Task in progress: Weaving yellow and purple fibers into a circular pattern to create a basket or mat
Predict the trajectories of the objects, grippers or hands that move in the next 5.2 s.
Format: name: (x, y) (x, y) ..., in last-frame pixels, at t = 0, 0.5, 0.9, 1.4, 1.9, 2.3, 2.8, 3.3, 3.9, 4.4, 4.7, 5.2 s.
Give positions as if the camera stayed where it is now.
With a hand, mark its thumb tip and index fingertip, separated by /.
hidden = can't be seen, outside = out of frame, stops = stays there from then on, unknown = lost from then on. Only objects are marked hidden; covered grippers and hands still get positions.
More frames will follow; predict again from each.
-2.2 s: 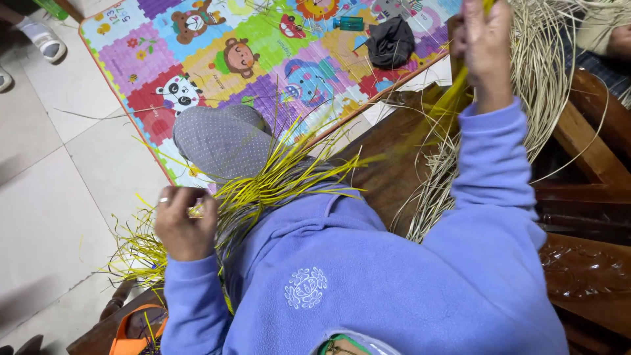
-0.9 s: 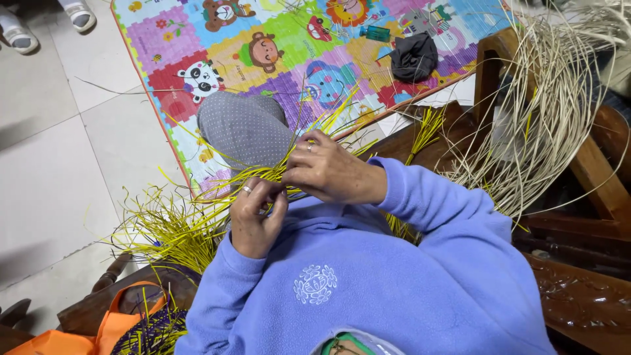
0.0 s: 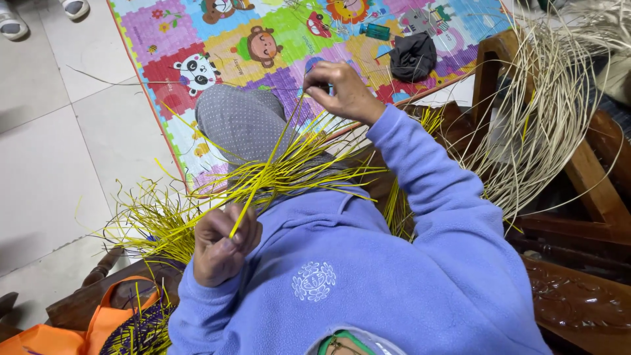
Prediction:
yellow fiber weaving piece: (281, 177) (281, 177) (281, 177) (281, 177) (281, 177) (281, 177) (246, 184) (253, 176) stops
single yellow fiber strand: (278, 144) (233, 16) (227, 26) (204, 35) (282, 100) (268, 155) (254, 173) hidden hidden hidden hidden hidden
left hand: (233, 242)/(233, 241) (231, 185)/(229, 180) (262, 162)/(262, 160) (265, 164)/(268, 161) (247, 170)/(247, 167) (231, 208)/(229, 202) (212, 225)/(208, 217) (259, 191)/(260, 192) (256, 184)/(256, 181) stops
right hand: (308, 89)/(308, 93) (305, 95)/(302, 93) (273, 135)/(274, 133) (266, 150)/(270, 155) (285, 150)/(288, 147) (292, 138)/(290, 129) (269, 171)/(269, 169) (264, 175)/(269, 172) (261, 175)/(268, 172) (261, 173)/(265, 171) (263, 177)/(269, 170) (259, 183)/(259, 167)

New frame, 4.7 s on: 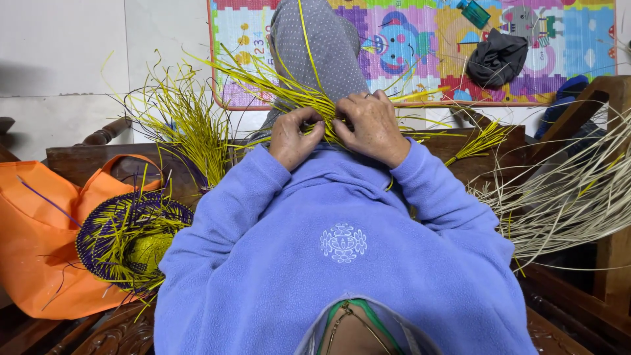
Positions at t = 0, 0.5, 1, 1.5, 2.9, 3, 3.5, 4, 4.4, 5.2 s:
yellow fiber weaving piece: (326, 114) (327, 115) (325, 113) (326, 116) (324, 112) (325, 112) (326, 112) (343, 119) (343, 124) (335, 117)
left hand: (321, 126)/(321, 124) (321, 127)/(320, 125) (323, 128)/(322, 127) (321, 125)/(324, 122) (323, 121)/(322, 121) (324, 124)/(322, 123) (325, 124)/(321, 124) (330, 124)/(324, 125) (336, 125)/(331, 130) (313, 113)/(315, 119)
right hand: (334, 122)/(343, 118) (332, 127)/(339, 109) (333, 126)/(336, 121) (334, 130)/(328, 131) (335, 121)/(329, 124) (334, 117)/(330, 119) (340, 124)/(346, 124) (340, 143)/(353, 100) (381, 156)/(379, 114) (437, 172)/(455, 189)

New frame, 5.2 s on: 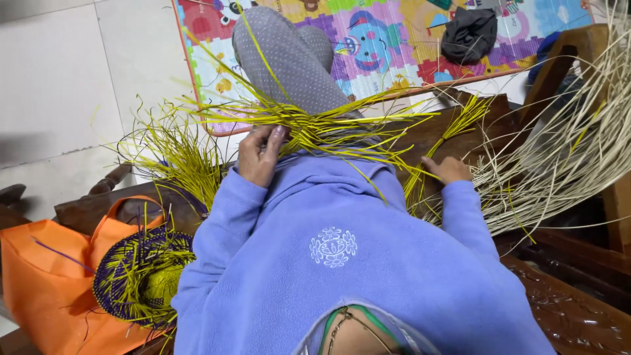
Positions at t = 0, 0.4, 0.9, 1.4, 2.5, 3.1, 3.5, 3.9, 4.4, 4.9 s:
tied bundle of yellow fibers: (437, 145) (439, 150) (449, 143) (476, 127) (522, 100) (460, 47) (450, 51) (445, 58) (441, 62) (451, 61)
left hand: (279, 129)/(284, 134) (407, 308)/(439, 300) outside/(429, 343) (383, 298)/(410, 281) (395, 256)/(409, 262) (346, 123)/(356, 118) (349, 127)/(358, 126) (350, 142)/(356, 131) (354, 148)/(359, 134) (354, 134)/(358, 138)
right hand: (422, 159)/(444, 171) (424, 162)/(436, 173) (437, 162)/(444, 162) (492, 124)/(457, 129) (587, 45)/(570, 44) outside outside outside outside outside

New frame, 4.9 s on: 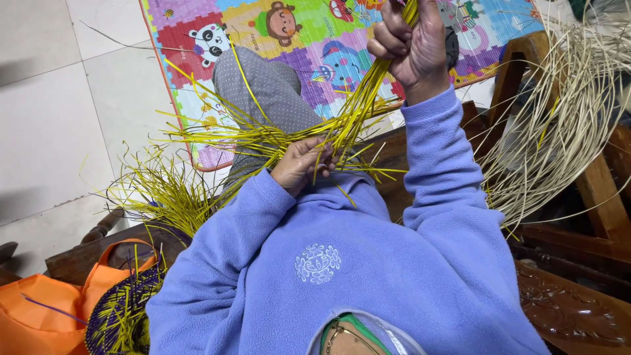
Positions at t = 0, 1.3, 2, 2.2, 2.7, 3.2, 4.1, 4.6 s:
tied bundle of yellow fibers: (379, 71) (570, 81) (397, 160) stops
single yellow fiber strand: hidden (304, 131) (281, 105) (287, 107) (298, 149) (299, 170) (294, 181) (300, 178)
left hand: (328, 148)/(333, 152) (254, 158)/(255, 154) (228, 174)/(228, 171) (231, 175)/(232, 172) (252, 188)/(252, 185) (284, 184)/(280, 168) (246, 150)/(255, 153) (237, 149)/(245, 152)
right hand: outside/(400, 4) outside/(625, 11) (387, 198)/(410, 204) (431, 138)/(450, 144) (311, 148)/(311, 145) (304, 166)/(304, 160) (311, 197)/(314, 194) (320, 193)/(328, 193)

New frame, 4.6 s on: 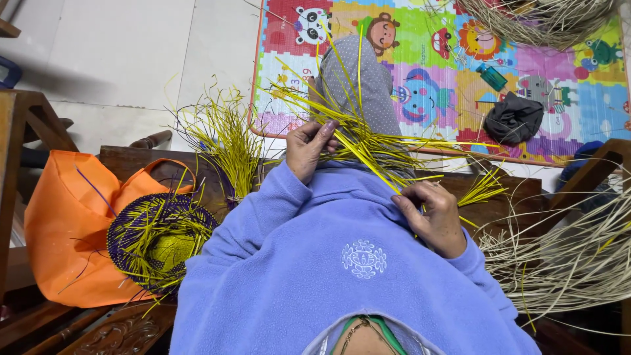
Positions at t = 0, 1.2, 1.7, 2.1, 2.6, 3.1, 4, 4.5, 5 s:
single yellow fiber strand: (380, 176) (376, 149) (415, 177) (414, 171) (367, 151) (366, 149) (365, 160) hidden hidden
left hand: (332, 124)/(335, 129) (302, 111)/(310, 106) (362, 240)/(344, 252) (353, 226)/(341, 239) (306, 138)/(294, 109) (334, 147)/(340, 141) (335, 163)/(338, 169) (298, 141)/(301, 141) (364, 147)/(361, 142)
right hand: (395, 198)/(401, 201) (420, 163)/(420, 162) (435, 145)/(435, 149) (439, 146)/(438, 153) (392, 149)/(393, 145) (388, 149)/(387, 151) (388, 157)/(387, 162) (386, 148)/(386, 146) (375, 145)/(375, 141)

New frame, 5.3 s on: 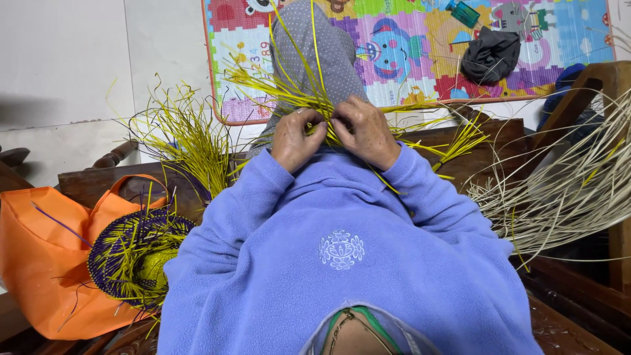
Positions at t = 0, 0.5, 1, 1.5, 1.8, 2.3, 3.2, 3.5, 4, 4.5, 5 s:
right hand: (337, 123)/(338, 121) (341, 107)/(337, 117) (329, 127)/(331, 123) (332, 128)/(330, 129) (328, 121)/(332, 117) (333, 148)/(340, 148) (333, 138)/(335, 129) (338, 134)/(334, 128) (333, 127)/(328, 120) (334, 144)/(336, 139) (295, 189)/(299, 180)

